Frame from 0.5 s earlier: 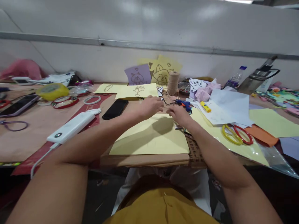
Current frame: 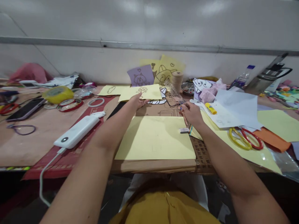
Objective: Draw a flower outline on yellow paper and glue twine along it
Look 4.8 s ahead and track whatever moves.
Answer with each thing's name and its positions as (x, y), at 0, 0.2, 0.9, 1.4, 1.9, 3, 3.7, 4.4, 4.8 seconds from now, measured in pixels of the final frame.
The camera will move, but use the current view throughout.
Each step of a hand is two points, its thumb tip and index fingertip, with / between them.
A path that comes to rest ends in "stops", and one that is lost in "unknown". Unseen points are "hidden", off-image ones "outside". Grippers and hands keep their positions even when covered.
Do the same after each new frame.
clear plastic ruler: (178, 101) (176, 101) (180, 105) (169, 98) (144, 88) (141, 94) stops
yellow paper with twine flower: (141, 93) (139, 92) (131, 88) (132, 92) stops
right hand: (182, 106)/(182, 109) (181, 107)/(181, 109) (181, 108)/(183, 108) (175, 106)/(178, 103) (143, 94)/(143, 92) (192, 97)/(191, 98) (195, 97)/(195, 97) (192, 97)/(191, 98) (193, 98)/(190, 99)

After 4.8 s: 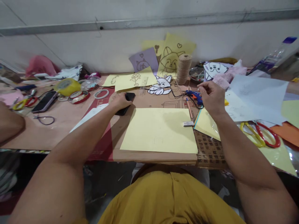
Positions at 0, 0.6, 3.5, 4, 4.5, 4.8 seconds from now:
right hand: (200, 88)/(197, 88) (198, 91)/(196, 90) (195, 94)/(192, 94) (194, 95)/(193, 95) stops

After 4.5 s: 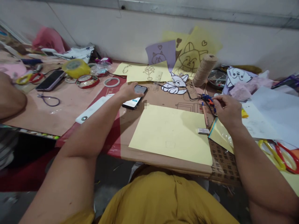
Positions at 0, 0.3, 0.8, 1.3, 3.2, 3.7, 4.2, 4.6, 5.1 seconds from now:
blue hot glue gun: (208, 100) (208, 100) (208, 100) (208, 100) (209, 98) (214, 93) (207, 99) stops
strand of twine: hidden hidden hidden hidden hidden hidden (180, 88) (183, 57) (188, 59)
right hand: (214, 101)/(212, 101) (214, 102)/(212, 101) (213, 104)/(212, 103) (214, 105)/(211, 102) (214, 104)/(215, 103) (214, 100)/(213, 101) (211, 103)/(213, 101) (212, 99)/(214, 94) (211, 98)/(211, 94)

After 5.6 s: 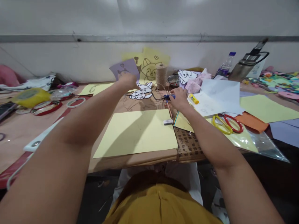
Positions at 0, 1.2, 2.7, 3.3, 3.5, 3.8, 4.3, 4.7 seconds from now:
strand of twine: (138, 91) (127, 77) (152, 106) (150, 111) stops
left hand: (141, 88)/(138, 83) (138, 44)/(138, 52) (157, 101)/(152, 103) (160, 105)/(154, 106) (160, 105)/(155, 107) (158, 102)/(155, 106) stops
right hand: (171, 96)/(170, 94) (170, 91)/(167, 89) (154, 99)/(156, 103) (152, 103)/(160, 109) (151, 103)/(161, 112) (151, 103)/(157, 106) (154, 97)/(161, 105) (154, 97)/(163, 105)

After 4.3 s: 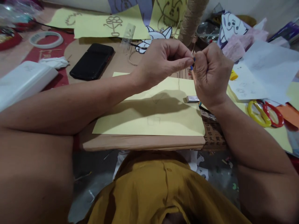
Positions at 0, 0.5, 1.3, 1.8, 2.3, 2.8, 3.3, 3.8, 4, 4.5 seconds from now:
blue hot glue gun: (193, 63) (193, 63) (200, 63) (216, 37) (218, 42) (214, 34) (218, 27) (214, 34) (213, 33) (212, 30)
strand of twine: (179, 75) (179, 76) (169, 41) (165, 41) (164, 51) (161, 50) (160, 50) (168, 63) (167, 62) (161, 51)
left hand: (194, 61)/(189, 65) (194, 64)/(188, 68) (174, 38)/(164, 46) (166, 44)/(161, 47) (164, 53)/(160, 55) (164, 51)/(158, 55) (162, 51)/(156, 55) (167, 65)/(165, 68) (166, 64)/(164, 66) (162, 54)/(157, 57)
right hand: (199, 48)/(197, 69) (198, 46)/(202, 70) (201, 70)/(204, 71) (200, 52)/(201, 50) (216, 62)/(224, 48) (207, 59)/(211, 48) (209, 53)/(211, 45) (204, 47)/(206, 46) (202, 50)/(207, 49) (199, 50)/(207, 46)

